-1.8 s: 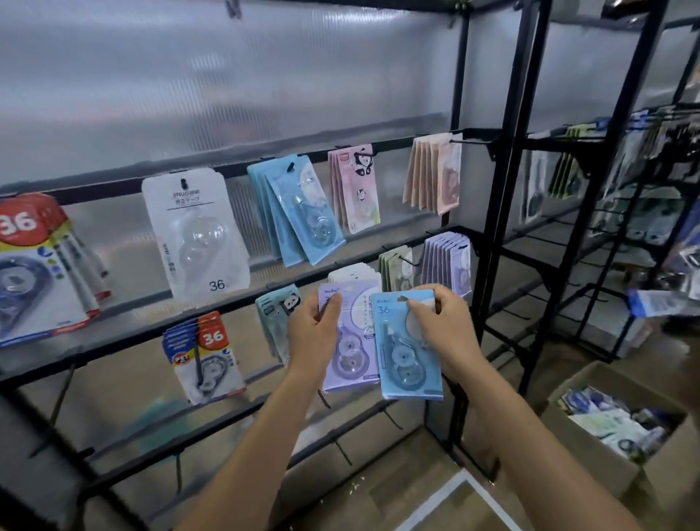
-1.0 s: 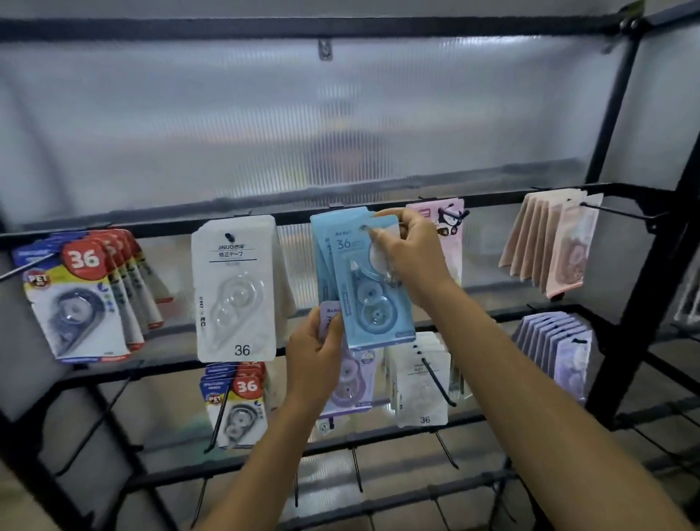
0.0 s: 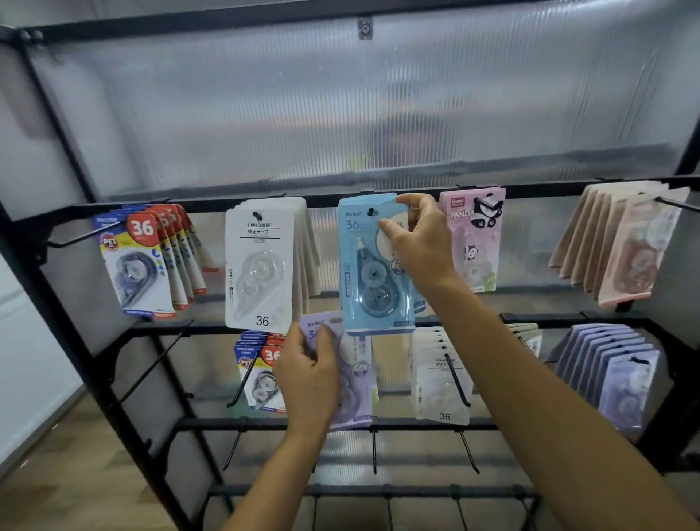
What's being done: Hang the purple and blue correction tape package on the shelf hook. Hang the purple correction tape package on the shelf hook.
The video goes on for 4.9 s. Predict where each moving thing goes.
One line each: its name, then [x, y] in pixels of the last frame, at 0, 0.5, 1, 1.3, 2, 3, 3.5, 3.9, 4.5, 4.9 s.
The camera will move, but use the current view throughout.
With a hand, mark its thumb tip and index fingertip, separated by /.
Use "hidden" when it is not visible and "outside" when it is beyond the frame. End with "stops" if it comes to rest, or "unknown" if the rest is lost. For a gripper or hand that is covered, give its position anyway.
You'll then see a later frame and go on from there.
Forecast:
purple correction tape package: [341, 370] [393, 427] [512, 404] [607, 421] [642, 408] [633, 395] stops
left hand: [320, 326]/[320, 353] [381, 369]/[383, 389] [497, 352]/[509, 366] [592, 376]/[610, 383] [610, 396]/[602, 382] [495, 457]/[494, 436] outside outside unknown
right hand: [379, 216]/[396, 196] [408, 255]/[423, 235] [540, 334]/[537, 337] [631, 371]/[622, 380] [660, 362]/[655, 361] [497, 434]/[492, 434] outside outside unknown

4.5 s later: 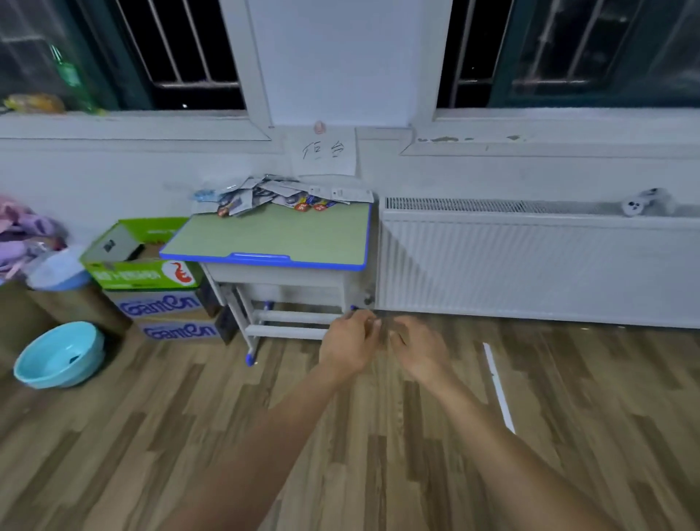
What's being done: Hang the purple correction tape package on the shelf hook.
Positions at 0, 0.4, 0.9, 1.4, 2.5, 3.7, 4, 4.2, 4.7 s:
purple correction tape package: hidden [319, 191] [319, 191] [321, 187] [338, 163] outside outside hidden hidden
purple correction tape package: [352, 194] [352, 194] [352, 194] [354, 194] [347, 204] outside outside hidden hidden
left hand: [376, 321]/[371, 324] [320, 243]/[315, 236] [322, 207]/[317, 200] [320, 204]/[315, 200] [338, 172]/[337, 174] outside outside unknown
right hand: [394, 328]/[395, 313] [332, 254]/[336, 247] [339, 209]/[345, 205] [334, 203]/[336, 189] [356, 187]/[354, 186] outside outside unknown

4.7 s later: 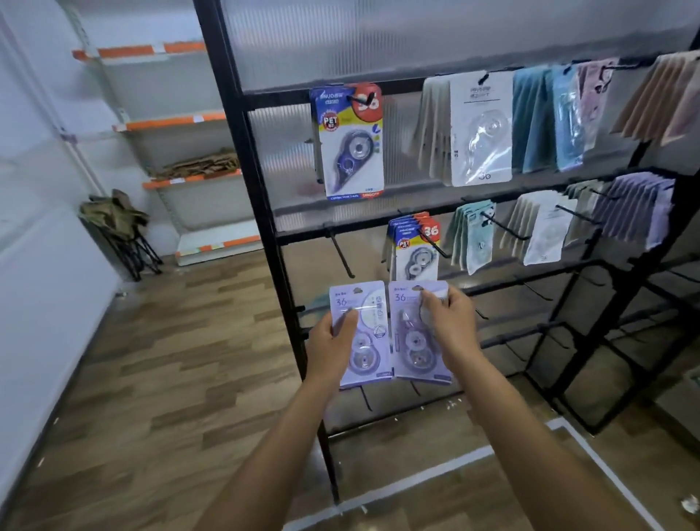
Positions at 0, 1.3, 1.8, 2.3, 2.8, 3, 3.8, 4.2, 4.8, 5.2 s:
purple correction tape package: [362, 334] [350, 233] [344, 226] [342, 210] [342, 210] hidden hidden hidden hidden hidden
purple correction tape package: [421, 332] [365, 318] [365, 318] [365, 327] [338, 275] [330, 263] stops
left hand: [353, 310]/[356, 318] [333, 255]/[334, 267] [329, 248]/[328, 257] [330, 272]/[314, 268] [313, 261]/[325, 269] [322, 253]/[311, 246] [333, 251]/[320, 249] [350, 289]/[332, 281] [364, 339]/[361, 333] [367, 436]/[356, 415]
right hand: [423, 290]/[421, 294] [360, 274]/[358, 274] [359, 271]/[357, 270] [357, 278]/[358, 276] [337, 242]/[344, 258] [338, 240]/[346, 253] [366, 257]/[367, 261] [375, 288]/[372, 292] [370, 342]/[363, 340] [393, 448]/[390, 426]

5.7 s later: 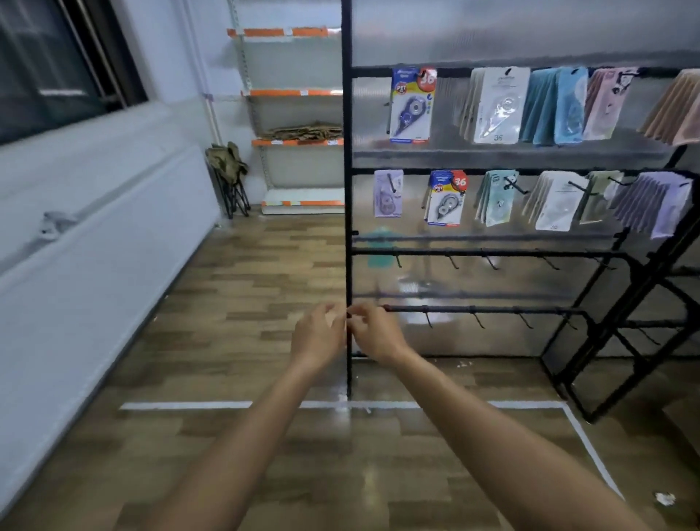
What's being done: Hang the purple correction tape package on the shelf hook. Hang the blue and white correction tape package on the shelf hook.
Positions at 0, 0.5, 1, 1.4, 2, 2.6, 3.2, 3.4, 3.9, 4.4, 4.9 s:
left hand: [339, 310]/[331, 301] [27, 460]/[13, 445] outside unknown
right hand: [347, 317]/[345, 309] [49, 460]/[42, 460] outside outside unknown

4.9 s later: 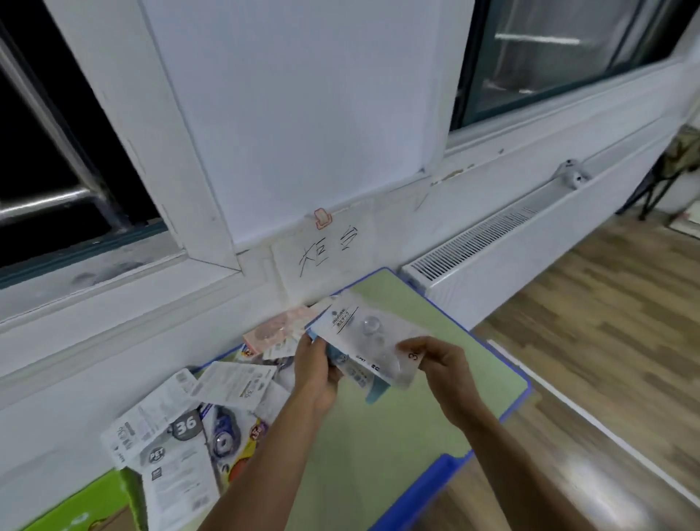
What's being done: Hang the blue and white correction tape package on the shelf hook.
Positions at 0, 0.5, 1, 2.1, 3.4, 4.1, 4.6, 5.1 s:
blue correction tape package: [352, 367] [551, 377] outside hidden hidden hidden hidden hidden
white correction tape package: [370, 338] [656, 400] outside hidden hidden hidden hidden hidden
left hand: [331, 334]/[331, 334] [533, 359]/[510, 342] outside unknown
right hand: [419, 369]/[398, 351] [697, 444]/outside outside unknown

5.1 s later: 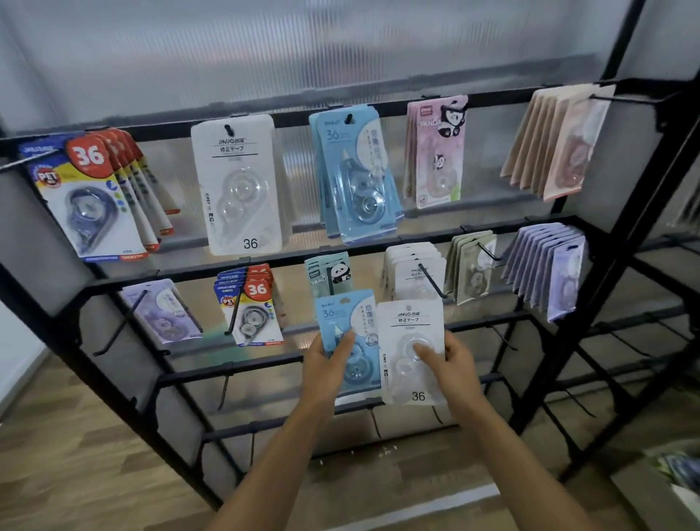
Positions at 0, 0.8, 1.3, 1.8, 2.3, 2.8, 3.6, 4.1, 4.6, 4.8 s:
blue correction tape package: [350, 342] [382, 342] [378, 345] [366, 337] [350, 374] [254, 424] [213, 448] [226, 438] [232, 389] [227, 384]
white correction tape package: [412, 351] [453, 341] [449, 338] [420, 298] [421, 297] [421, 297] hidden hidden hidden hidden
left hand: [353, 332]/[351, 327] [381, 333]/[380, 329] [375, 335]/[372, 330] [367, 326]/[361, 320] [352, 364]/[343, 361] [255, 413]/[251, 413] [208, 441]/[201, 441] [222, 435]/[216, 436] [213, 419]/[200, 414] [216, 414]/[204, 405]
right hand: [415, 345]/[416, 330] [456, 334]/[457, 323] [452, 329]/[453, 317] [421, 291]/[425, 306] [411, 350]/[430, 348] [277, 384]/[272, 385] [231, 409]/[226, 414] [240, 403]/[239, 408] [241, 372]/[242, 375] [236, 375]/[245, 373]

